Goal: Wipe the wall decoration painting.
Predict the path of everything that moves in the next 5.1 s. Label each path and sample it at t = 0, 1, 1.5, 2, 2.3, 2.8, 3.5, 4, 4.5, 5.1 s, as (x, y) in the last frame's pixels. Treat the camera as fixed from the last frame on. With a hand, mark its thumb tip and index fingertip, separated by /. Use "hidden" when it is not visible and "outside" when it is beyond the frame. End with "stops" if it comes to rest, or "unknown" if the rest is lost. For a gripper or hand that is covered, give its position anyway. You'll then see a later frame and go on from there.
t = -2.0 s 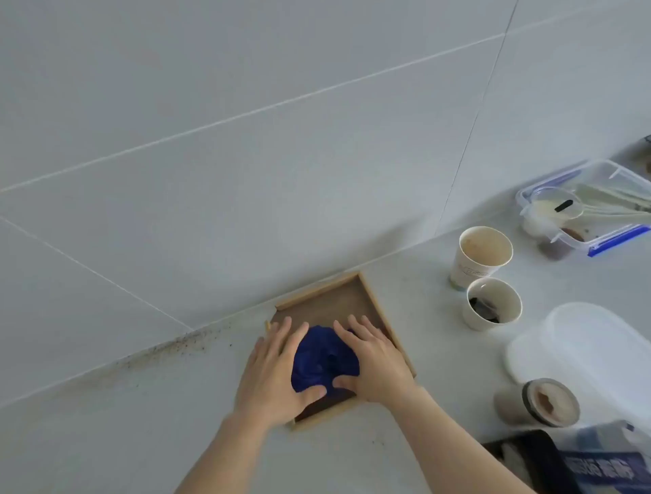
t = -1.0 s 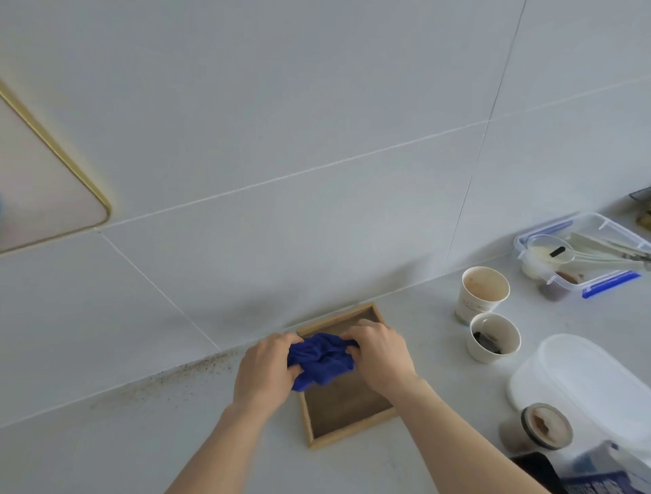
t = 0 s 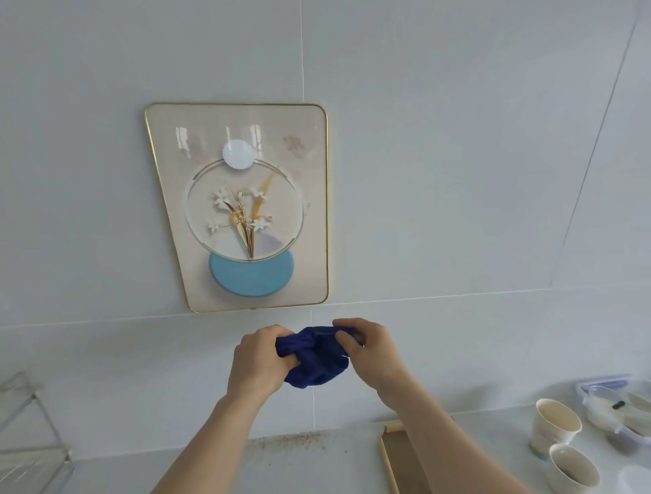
blue rag: (316, 355) (318, 227) (293, 168) (296, 176) (317, 217) (320, 254) (271, 131) (277, 132) (294, 139) (310, 168)
left hand: (296, 354)/(298, 345) (262, 231)/(254, 209) (273, 205)/(259, 176) (274, 211)/(259, 178) stops
right hand: (342, 336)/(331, 327) (315, 210)/(326, 204) (282, 169)/(295, 149) (287, 181)/(295, 170) (311, 223)/(316, 214) (319, 253)/(321, 247) (265, 129)/(269, 115) (272, 143)/(273, 128) (291, 151)/(291, 134) (304, 180)/(305, 163)

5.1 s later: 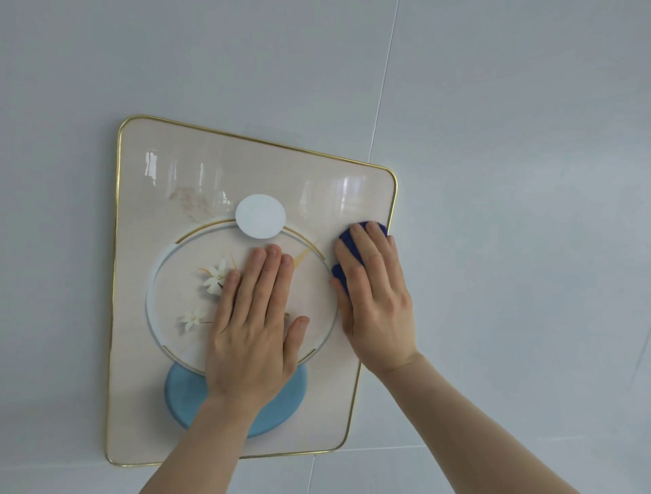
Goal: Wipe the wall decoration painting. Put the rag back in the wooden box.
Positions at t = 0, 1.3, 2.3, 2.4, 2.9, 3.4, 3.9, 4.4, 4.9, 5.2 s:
blue rag: (357, 251) (221, 149) (177, 166) (177, 173) (183, 203) (212, 206) (214, 266) outside outside outside
left hand: (296, 307)/(276, 255) (162, 247)/(114, 172) (124, 236)/(116, 181) (126, 237)/(116, 182) (127, 236)/(119, 182) (128, 238)/(118, 182) (122, 234)/(122, 183) (146, 347)/(169, 297) outside outside
right hand: (347, 266)/(351, 242) (213, 136)/(216, 91) (157, 191)/(160, 160) (158, 202)/(156, 171) (175, 226)/(165, 197) (197, 235)/(194, 206) (213, 299)/(180, 276) (316, 428)/(284, 432) (451, 406)/(427, 397) outside/(418, 470)

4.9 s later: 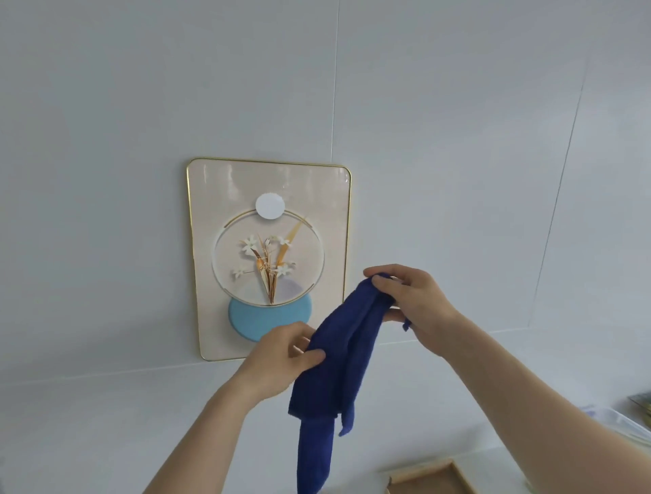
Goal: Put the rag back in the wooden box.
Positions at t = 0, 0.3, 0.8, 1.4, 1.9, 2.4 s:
blue rag: (337, 367) (338, 388) (420, 396) (470, 428) (453, 485) outside
left hand: (321, 352)/(321, 345) (357, 334)/(359, 324) (400, 355)/(398, 351) (442, 395)/(447, 391) (434, 477)/(437, 471) outside
right hand: (376, 283)/(364, 280) (370, 347)/(365, 316) (443, 348)/(436, 354) (489, 385)/(479, 386) (475, 479)/(465, 472) outside

